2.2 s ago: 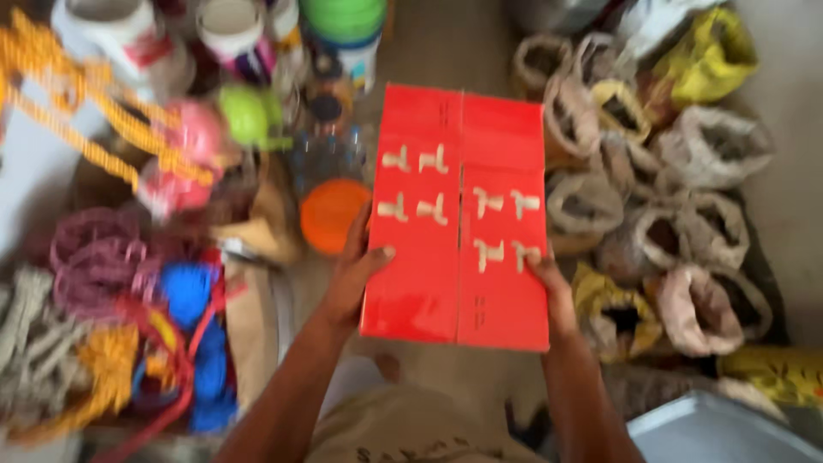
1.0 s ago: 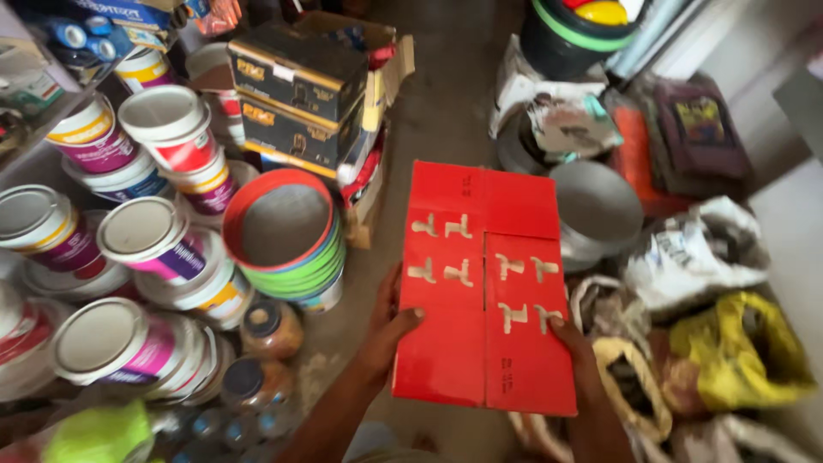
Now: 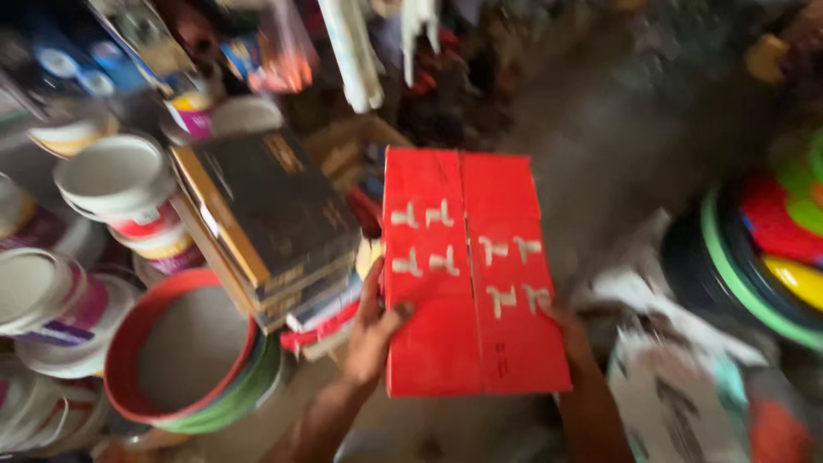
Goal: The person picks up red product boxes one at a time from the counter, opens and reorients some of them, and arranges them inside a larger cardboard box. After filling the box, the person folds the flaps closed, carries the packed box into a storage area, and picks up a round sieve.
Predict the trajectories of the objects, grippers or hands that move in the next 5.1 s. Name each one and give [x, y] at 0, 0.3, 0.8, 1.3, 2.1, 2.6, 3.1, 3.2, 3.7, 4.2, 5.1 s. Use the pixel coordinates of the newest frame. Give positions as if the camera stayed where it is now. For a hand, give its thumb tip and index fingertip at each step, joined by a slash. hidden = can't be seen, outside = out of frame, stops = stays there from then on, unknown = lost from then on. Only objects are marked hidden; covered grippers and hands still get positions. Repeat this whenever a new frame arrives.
red cardboard box: [471, 270] [418, 203] [391, 168] [372, 160] [372, 152] [371, 156] [357, 168] stops
left hand: [403, 302]/[383, 257] [368, 231]/[341, 209] [361, 184]/[329, 175] [353, 184]/[319, 170] [361, 169]/[324, 161] [349, 198]/[315, 199] [351, 273]/[330, 272] [349, 285]/[327, 282] outside outside outside
right hand: [540, 297]/[516, 281] [479, 201]/[452, 201] [441, 151]/[420, 159] [412, 140]/[393, 141] [408, 139]/[387, 147] [410, 129]/[391, 130] unknown

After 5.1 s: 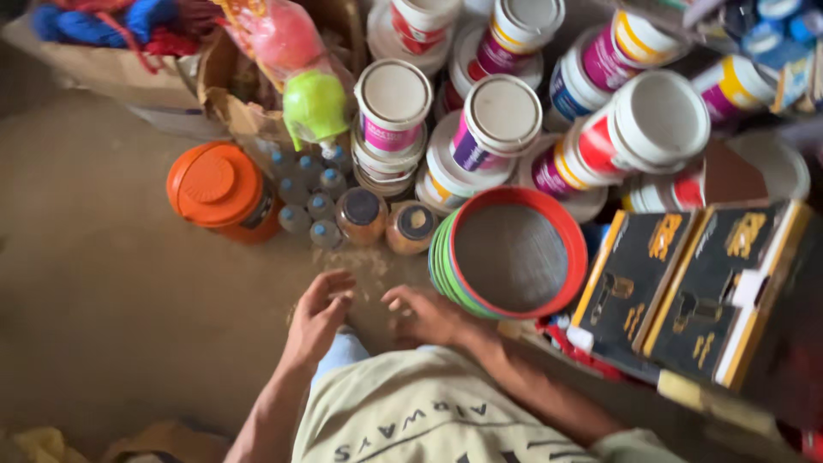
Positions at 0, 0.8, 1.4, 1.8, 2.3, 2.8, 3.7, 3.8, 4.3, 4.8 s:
stack of round sieves with red top rim: [511, 253] [511, 253] [511, 253] [511, 253] [517, 256] [436, 268] [388, 262] [377, 264] [378, 253] [396, 269]
left hand: [346, 299]/[348, 277] [319, 275]/[325, 247] [316, 269]/[325, 248] [341, 279]/[347, 259] [351, 291]/[357, 268] [350, 259]/[342, 235] [306, 240]/[315, 252] [297, 235]/[314, 246] [338, 223]/[343, 226] [355, 252]/[355, 232]
right hand: [393, 333]/[390, 299] [418, 304]/[424, 301] [446, 305]/[453, 308] [523, 289]/[494, 312] [506, 292]/[511, 288] [473, 313]/[490, 296] [432, 272]/[452, 256] [418, 263]/[438, 246] [426, 231]/[423, 248] [439, 276]/[439, 272]

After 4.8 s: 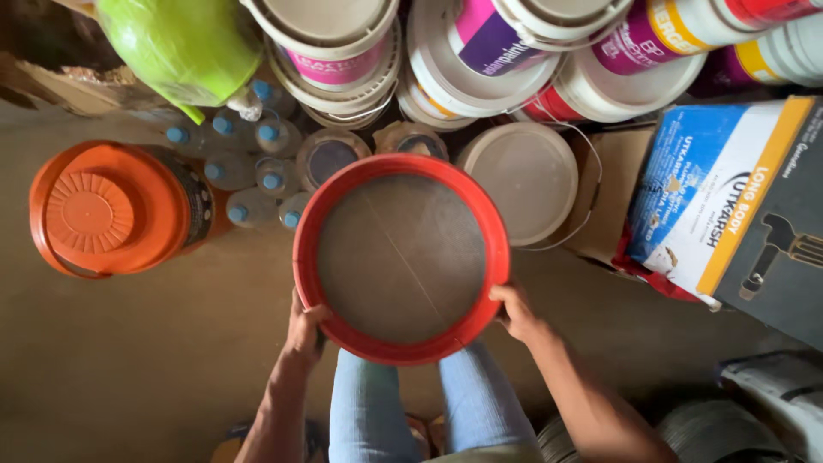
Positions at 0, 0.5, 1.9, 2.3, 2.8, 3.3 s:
stack of round sieves with red top rim: [401, 260] [464, 280] outside outside outside outside
left hand: [337, 295]/[322, 245] [397, 321]/[378, 253] [456, 94]/outside outside outside [433, 126]/[411, 38]
right hand: [474, 273]/[470, 260] [555, 333]/[550, 307] outside outside outside outside

